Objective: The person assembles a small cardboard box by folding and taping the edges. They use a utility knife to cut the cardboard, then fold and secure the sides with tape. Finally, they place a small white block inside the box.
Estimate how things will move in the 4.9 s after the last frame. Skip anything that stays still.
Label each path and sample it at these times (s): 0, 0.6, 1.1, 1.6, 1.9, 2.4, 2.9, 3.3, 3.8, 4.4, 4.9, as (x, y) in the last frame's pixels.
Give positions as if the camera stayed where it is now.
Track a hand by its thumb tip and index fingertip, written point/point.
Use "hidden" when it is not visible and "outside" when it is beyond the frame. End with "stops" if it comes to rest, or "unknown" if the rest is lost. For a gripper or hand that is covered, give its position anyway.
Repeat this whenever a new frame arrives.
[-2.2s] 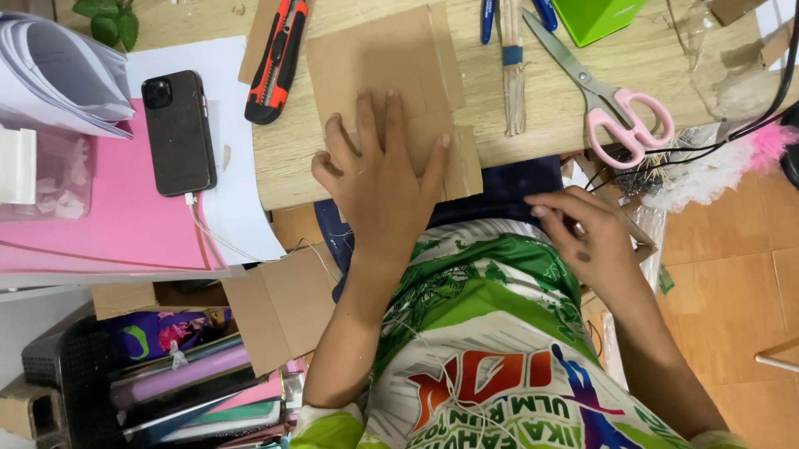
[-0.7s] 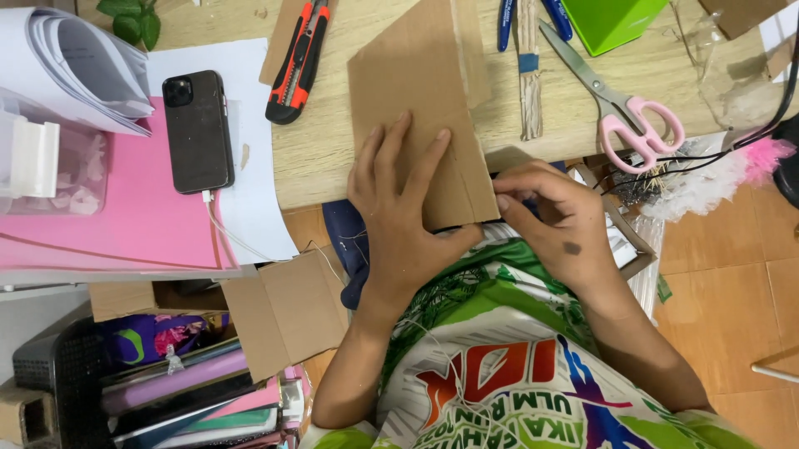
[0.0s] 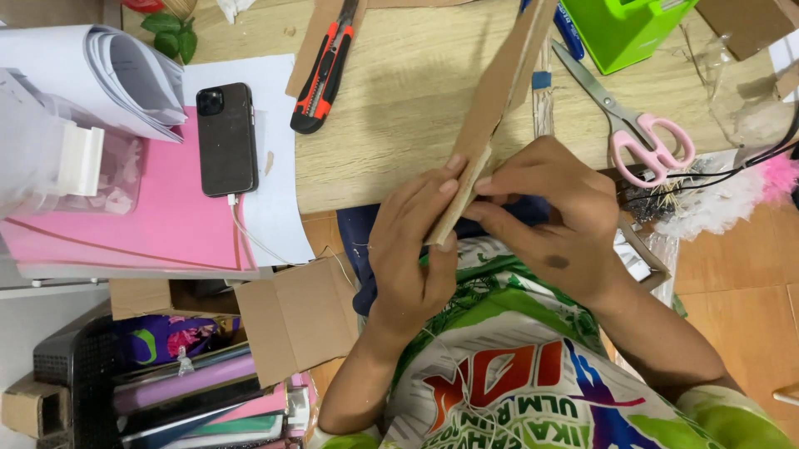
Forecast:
brown cardboard sheet with blue print: (493, 115) (501, 109) (503, 104) (493, 107) (494, 107) (501, 106) stops
left hand: (449, 232)/(457, 183) (462, 235)/(464, 180) (471, 228)/(470, 180) (495, 222)/(478, 186) (491, 232)/(480, 185) (497, 240)/(480, 185) (498, 237)/(484, 184) (497, 239)/(486, 184) (494, 236)/(481, 185) (490, 227)/(480, 184) (489, 231)/(477, 183)
right hand: (464, 206)/(484, 182) (480, 241)/(464, 230) (474, 227)/(487, 225) (508, 196)/(507, 200) (498, 214)/(500, 201) (510, 184)/(508, 172) (512, 160)/(509, 165) (505, 172)/(509, 169) (497, 165)/(505, 157) (501, 155)/(503, 150) (503, 146)/(507, 148)

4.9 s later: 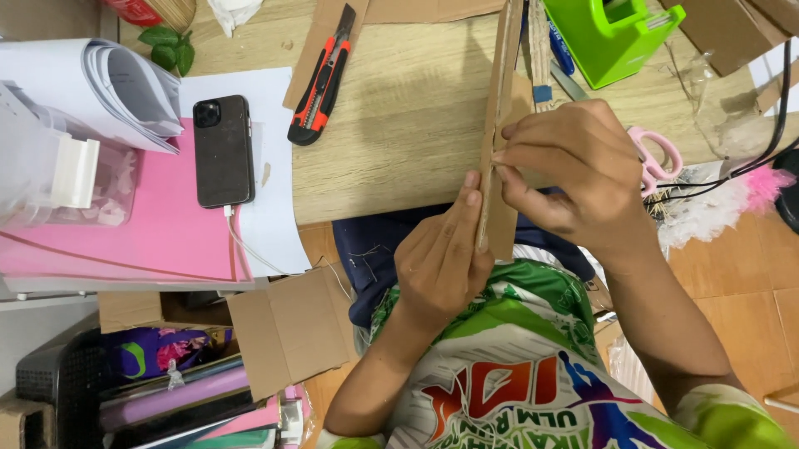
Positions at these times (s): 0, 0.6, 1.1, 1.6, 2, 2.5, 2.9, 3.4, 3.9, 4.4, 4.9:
brown cardboard sheet with blue print: (503, 120) (509, 122) (507, 122) (504, 125) (399, 133) (506, 120) (514, 119) (543, 141) (529, 158) (527, 202) (513, 212)
left hand: (487, 242)/(475, 195) (493, 246)/(488, 200) (494, 248)/(485, 197) (480, 244)/(473, 198) (359, 236)/(347, 182) (512, 228)/(516, 227) (458, 220)/(452, 200) (529, 324)/(495, 179) (469, 207)/(478, 178) (478, 223)/(493, 212) (471, 206)/(480, 197)
right hand: (500, 158)/(503, 160) (505, 153)/(515, 159) (502, 149)/(512, 154) (542, 130)/(541, 135) (607, 75)/(612, 48) (552, 129)/(541, 137) (534, 127)/(645, 65) (540, 144)/(557, 129) (526, 157)/(545, 133) (531, 152)/(526, 138) (501, 169)/(501, 146)

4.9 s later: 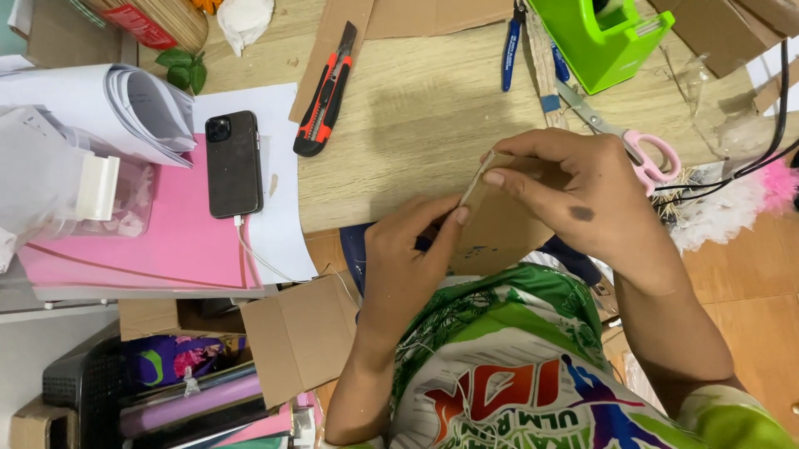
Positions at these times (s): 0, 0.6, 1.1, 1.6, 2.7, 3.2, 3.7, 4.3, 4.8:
brown cardboard sheet with blue print: (506, 217) (495, 234) (489, 240) (487, 240) (480, 240) (482, 240) (486, 240) (492, 237) (494, 229)
left hand: (464, 212)/(473, 203) (450, 207)/(453, 207) (446, 209)/(448, 209) (449, 219)/(453, 223) (447, 207)/(451, 203) (446, 202)/(450, 203) (454, 202)/(459, 199) (456, 200)/(458, 201) (440, 208)/(446, 209)
right hand: (493, 175)/(493, 153) (474, 189)/(475, 171) (469, 197)/(469, 189) (469, 203)/(467, 197) (470, 205)/(456, 192) (468, 209)/(456, 193) (470, 210)/(460, 196) (477, 201)/(475, 194) (484, 199)/(489, 185)

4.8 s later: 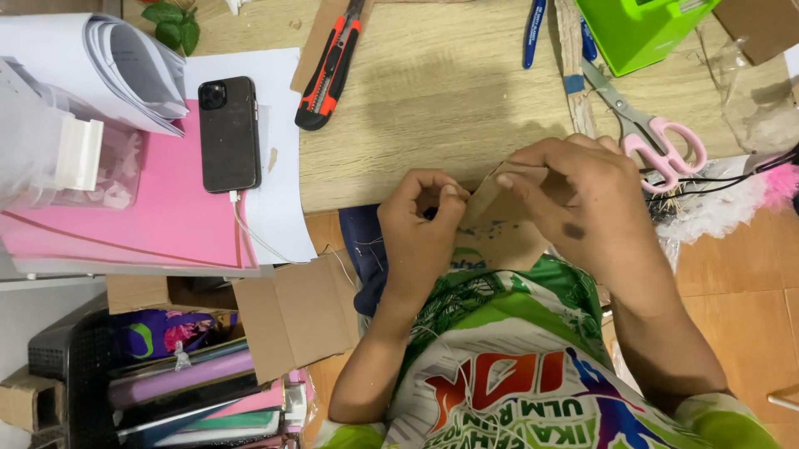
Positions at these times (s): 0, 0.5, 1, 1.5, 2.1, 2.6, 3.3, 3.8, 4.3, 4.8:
brown cardboard sheet with blue print: (509, 217) (511, 218) (515, 197) (514, 193) (531, 186) (515, 187) (524, 184) (517, 186) (523, 182) (529, 185)
left hand: (452, 192)/(458, 193) (468, 191)/(473, 197) (459, 186)/(464, 190) (469, 187)/(474, 190) (485, 186)/(485, 171) (451, 167)/(456, 165) (473, 173)/(477, 175) (413, 162)/(420, 158) (470, 174)/(470, 175) (461, 168)/(470, 186)
right hand: (501, 184)/(506, 169) (495, 182)/(498, 171) (505, 184)/(513, 172) (513, 173)/(524, 168) (536, 159)/(548, 154) (532, 176)/(543, 172) (560, 178)/(574, 175) (588, 198)/(610, 202) (586, 192)/(598, 190) (586, 184)/(599, 191)

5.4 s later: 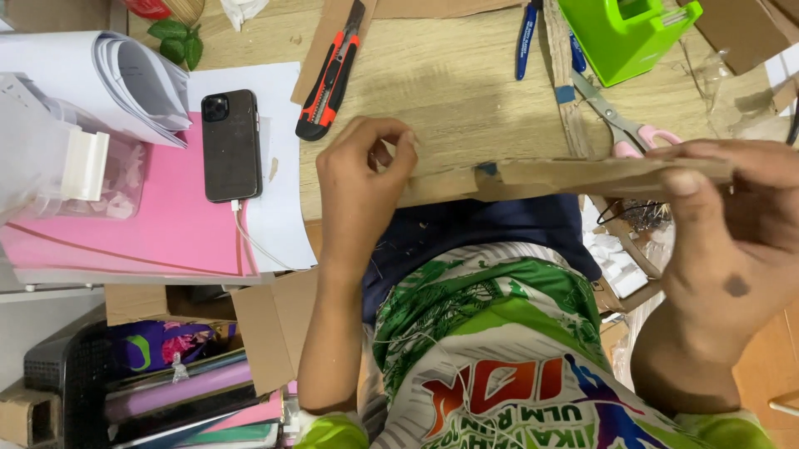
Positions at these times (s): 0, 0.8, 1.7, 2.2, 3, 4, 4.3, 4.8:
brown cardboard sheet with blue print: (543, 180) (492, 204) (446, 174) (462, 177) (461, 206) (469, 208) (472, 246) (480, 264)
left hand: (406, 140)/(409, 146) (426, 169)/(428, 159) (410, 218)/(427, 162) (440, 225)/(402, 154) (459, 228)/(434, 162) (480, 231)/(441, 169) (500, 259)/(479, 200) (487, 248)/(489, 221)
right hand: (673, 166)/(711, 162) (570, 148)/(571, 138) (513, 183)/(536, 127) (522, 201)/(525, 171) (514, 228)/(509, 186) (510, 225)/(507, 190) (508, 240)/(505, 223) (535, 297)/(546, 260)

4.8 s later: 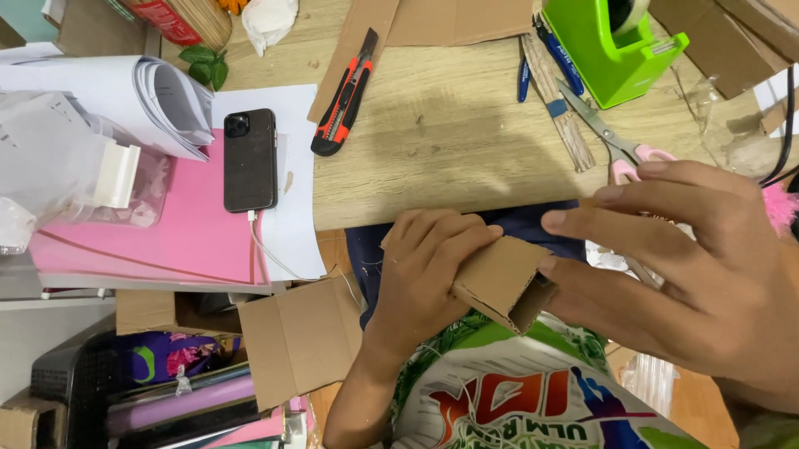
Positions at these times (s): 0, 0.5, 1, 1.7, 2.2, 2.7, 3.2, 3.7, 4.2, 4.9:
brown cardboard sheet with blue print: (484, 271) (500, 270) (484, 267) (431, 240) (423, 231) (433, 245) (434, 260) (438, 254) (472, 275) (505, 265)
small white block: hidden hidden hidden outside outside (479, 207) (450, 206) (443, 241) (459, 276) (484, 266)
left hand: (491, 256)/(492, 230) (510, 256)/(518, 228) (487, 292)/(494, 241) (455, 292)/(391, 194) (416, 264)/(401, 169) (399, 249)/(455, 208) (406, 260)/(453, 197) (437, 288)/(457, 200) (470, 314)/(462, 236) (494, 292)/(476, 233)
right hand: (535, 300)/(545, 264) (541, 293)/(499, 209) (516, 282)/(512, 269) outside (415, 44)/outside (493, 241)/(497, 147) (472, 224)/(458, 178) (469, 250)/(450, 225) (523, 241)/(525, 202) (534, 337)/(562, 217)

